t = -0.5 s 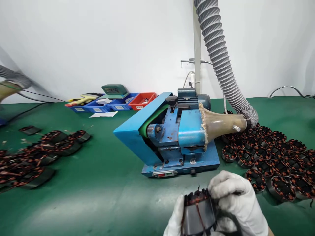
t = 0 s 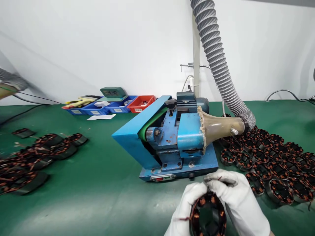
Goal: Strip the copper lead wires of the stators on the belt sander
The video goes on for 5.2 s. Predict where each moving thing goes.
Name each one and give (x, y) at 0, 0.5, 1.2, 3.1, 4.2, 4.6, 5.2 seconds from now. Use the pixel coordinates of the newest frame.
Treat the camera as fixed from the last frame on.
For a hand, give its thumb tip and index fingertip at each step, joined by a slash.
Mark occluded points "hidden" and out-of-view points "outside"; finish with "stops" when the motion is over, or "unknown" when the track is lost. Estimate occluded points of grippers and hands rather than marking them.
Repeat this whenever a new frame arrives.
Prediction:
copper-wound stator: (208, 216) (197, 186) (195, 190) (201, 223) (194, 173) (192, 171) (197, 212)
left hand: (210, 213)/(204, 190) (201, 180)/(196, 169) (197, 180)/(192, 173) (192, 199)/(199, 193) (189, 162)/(190, 163) (191, 161)/(190, 159) (199, 206)/(194, 189)
right hand: (204, 187)/(205, 183) (193, 176)/(192, 167) (194, 177)/(192, 172) (201, 199)/(204, 190) (196, 165)/(191, 164) (194, 161)/(190, 159) unknown

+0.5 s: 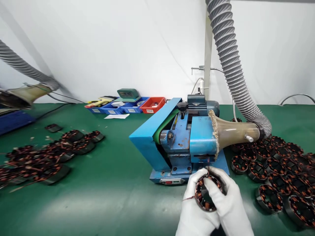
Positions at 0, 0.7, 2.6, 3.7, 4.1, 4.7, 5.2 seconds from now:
copper-wound stator: (209, 193) (204, 195) (219, 235) (203, 177) (202, 177) (209, 221) (212, 232)
left hand: (213, 187)/(208, 174) (210, 186)/(204, 178) (205, 207)/(211, 200) (201, 166)/(202, 167) (204, 166)/(202, 163) (213, 215)/(206, 196) (222, 233)/(209, 196)
right hand: (205, 181)/(204, 171) (206, 182)/(203, 176) (217, 209)/(219, 199) (208, 170)/(202, 168) (206, 165)/(201, 163) unknown

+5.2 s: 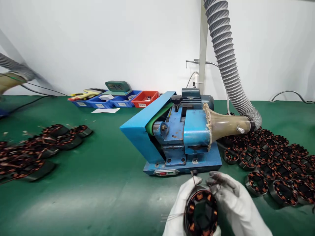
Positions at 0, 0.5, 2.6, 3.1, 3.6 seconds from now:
copper-wound stator: (201, 212) (195, 196) outside outside (58, 169)
copper-wound stator: (256, 183) (256, 183) hidden (257, 183) (208, 213)
left hand: (212, 215)/(201, 184) (198, 180)/(194, 173) (37, 198)/(28, 196) unknown
right hand: (221, 185)/(215, 173) (208, 170)/(205, 164) unknown

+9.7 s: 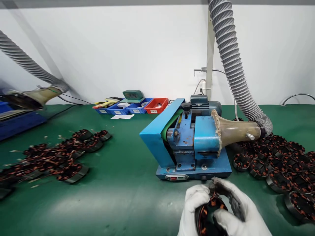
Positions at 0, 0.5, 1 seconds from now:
copper-wound stator: (212, 217) (219, 228) (211, 215)
right hand: (212, 206)/(209, 182) (218, 219)/(214, 211) (227, 175)/(223, 173)

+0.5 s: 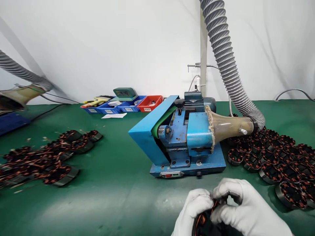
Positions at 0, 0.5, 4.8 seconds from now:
copper-wound stator: (212, 222) (203, 210) hidden
right hand: (211, 213)/(206, 206) (219, 170)/(215, 169) unknown

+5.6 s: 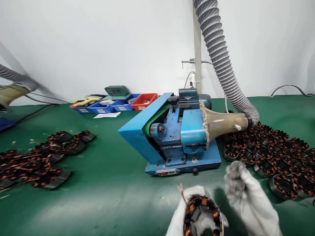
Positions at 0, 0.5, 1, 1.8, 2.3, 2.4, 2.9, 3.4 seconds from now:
copper-wound stator: (202, 214) (204, 212) (197, 165) (198, 165) (200, 201) (201, 210) (205, 212) (198, 180)
right hand: (236, 174)/(232, 178) (229, 158)/(226, 155) (197, 155)/(193, 154) (197, 153)/(193, 153) unknown

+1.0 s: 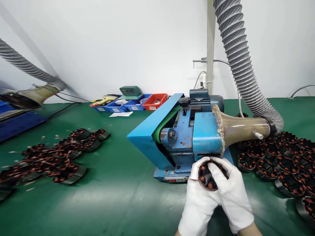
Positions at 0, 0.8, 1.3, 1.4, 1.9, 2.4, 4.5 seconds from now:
copper-wound stator: (212, 175) (212, 175) (217, 223) outside outside (213, 195) hidden
left hand: (223, 180)/(209, 163) (228, 184)/(210, 159) (210, 211)/(211, 195) (217, 226)/(215, 202) outside/(218, 207) (207, 183)/(210, 176) unknown

